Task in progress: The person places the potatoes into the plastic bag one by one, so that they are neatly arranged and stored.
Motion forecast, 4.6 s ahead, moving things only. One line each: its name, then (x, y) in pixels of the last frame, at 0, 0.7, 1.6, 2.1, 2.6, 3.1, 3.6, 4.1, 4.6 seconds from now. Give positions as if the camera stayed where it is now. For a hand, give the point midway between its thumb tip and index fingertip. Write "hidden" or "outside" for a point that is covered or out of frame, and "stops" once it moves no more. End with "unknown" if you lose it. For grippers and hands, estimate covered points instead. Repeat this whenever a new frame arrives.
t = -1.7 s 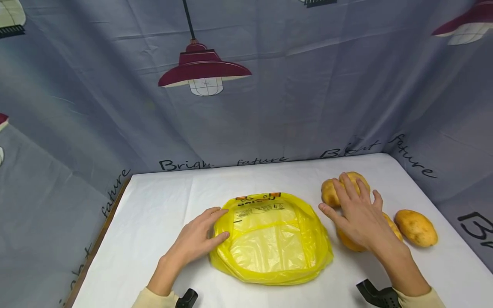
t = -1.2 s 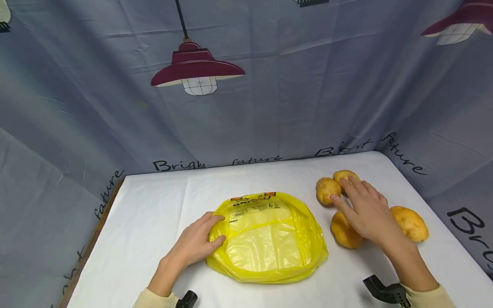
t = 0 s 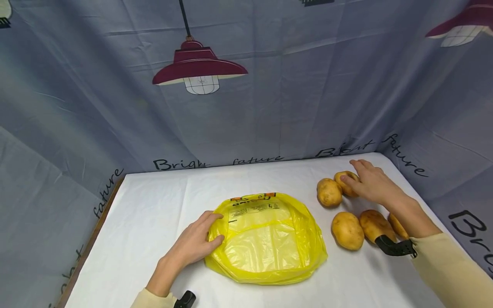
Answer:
yellow potato: (347, 184) (347, 184) (347, 184) (351, 183) (349, 183) (353, 179) (354, 174) (351, 175) (341, 177)

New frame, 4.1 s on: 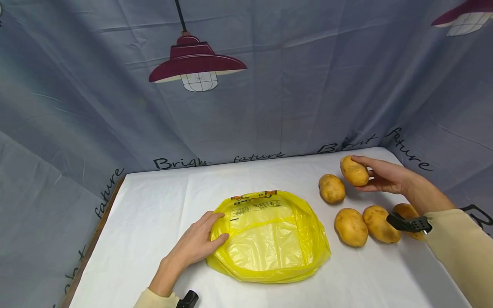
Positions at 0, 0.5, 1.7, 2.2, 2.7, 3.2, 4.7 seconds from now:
yellow potato: (354, 171) (344, 174) (322, 183) (310, 189) (300, 197) (293, 203) (287, 208)
right hand: (357, 161) (347, 166) (321, 173) (308, 181) (297, 191) (289, 199) (286, 206)

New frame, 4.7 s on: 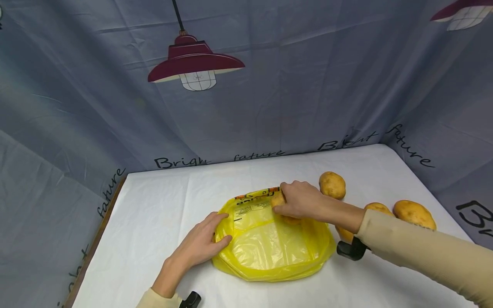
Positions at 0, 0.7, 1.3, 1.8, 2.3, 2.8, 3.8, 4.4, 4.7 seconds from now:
right hand: (286, 204) (288, 205) (287, 204) (287, 204) (289, 196) (291, 177) (319, 174) (330, 177) (333, 176)

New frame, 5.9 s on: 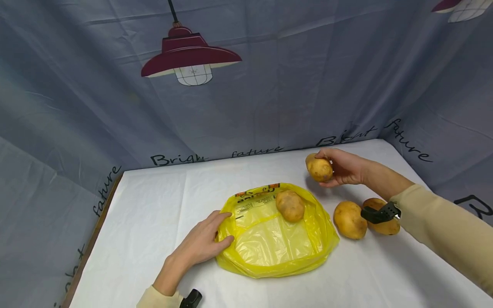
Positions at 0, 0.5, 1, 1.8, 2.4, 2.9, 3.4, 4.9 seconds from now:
yellow potato: (319, 168) (306, 165) (281, 179) (263, 198) (266, 210) stops
right hand: (322, 159) (309, 156) (282, 173) (261, 194) (263, 204) (262, 206) (260, 209) (259, 211)

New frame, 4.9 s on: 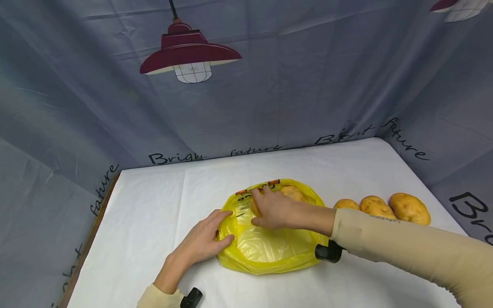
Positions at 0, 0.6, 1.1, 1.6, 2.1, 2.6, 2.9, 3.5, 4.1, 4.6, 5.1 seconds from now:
right hand: (258, 209) (256, 190) (268, 186) (294, 182) (323, 171) (352, 169) (371, 173) (403, 184) (418, 191) (419, 192) (414, 195)

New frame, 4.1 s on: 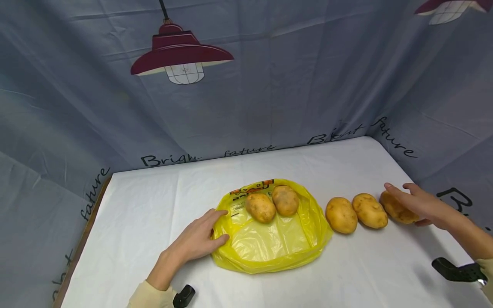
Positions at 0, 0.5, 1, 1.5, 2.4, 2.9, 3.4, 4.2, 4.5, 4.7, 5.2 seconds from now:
large oblong yellow potato: (400, 208) (400, 207) (401, 208) (402, 205) (403, 196) (372, 187) (327, 187) (284, 195) (266, 196) (256, 197) (242, 201)
left hand: (234, 224) (235, 221) (235, 220) (234, 220) (234, 220) (234, 220) (234, 220) (231, 215) stops
right hand: (407, 188) (408, 189) (403, 192) (405, 193) (410, 185) (377, 178) (330, 177) (285, 187) (268, 190) (258, 192) (243, 196)

